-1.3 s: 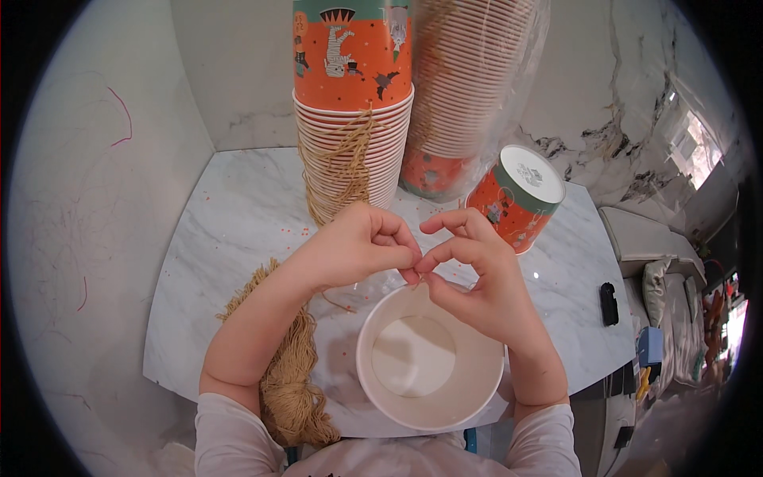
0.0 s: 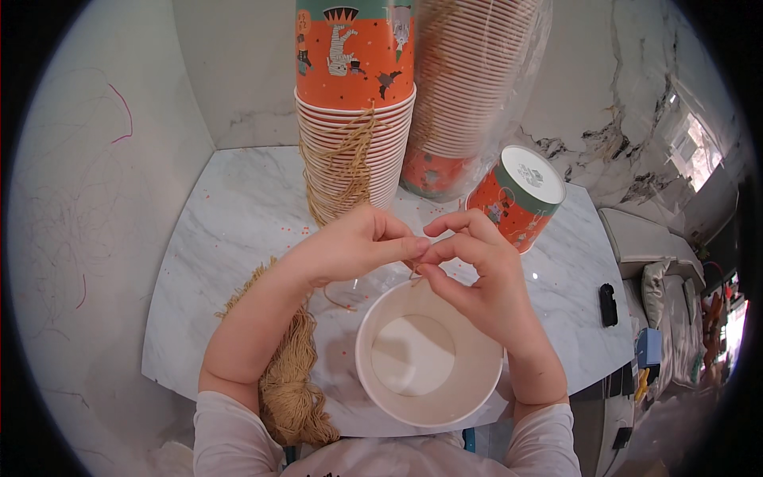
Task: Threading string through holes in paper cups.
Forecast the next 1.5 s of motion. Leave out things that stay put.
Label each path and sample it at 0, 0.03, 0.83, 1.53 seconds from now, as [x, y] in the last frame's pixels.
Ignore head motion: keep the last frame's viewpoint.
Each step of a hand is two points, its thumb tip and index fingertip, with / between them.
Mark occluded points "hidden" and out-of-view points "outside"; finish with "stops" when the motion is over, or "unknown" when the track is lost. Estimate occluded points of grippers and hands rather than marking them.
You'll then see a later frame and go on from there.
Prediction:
paper cup with white interior: [429, 351] [429, 351] [428, 352] [428, 328]
piece of tan string: [412, 267] [412, 267] [416, 272] [438, 235]
left hand: [423, 248]/[425, 258] [424, 250]/[424, 263] [416, 262]/[417, 260] [426, 235]/[427, 224]
right hand: [428, 272]/[432, 261] [429, 271]/[434, 261] [430, 280]/[433, 269] [448, 237]/[450, 227]

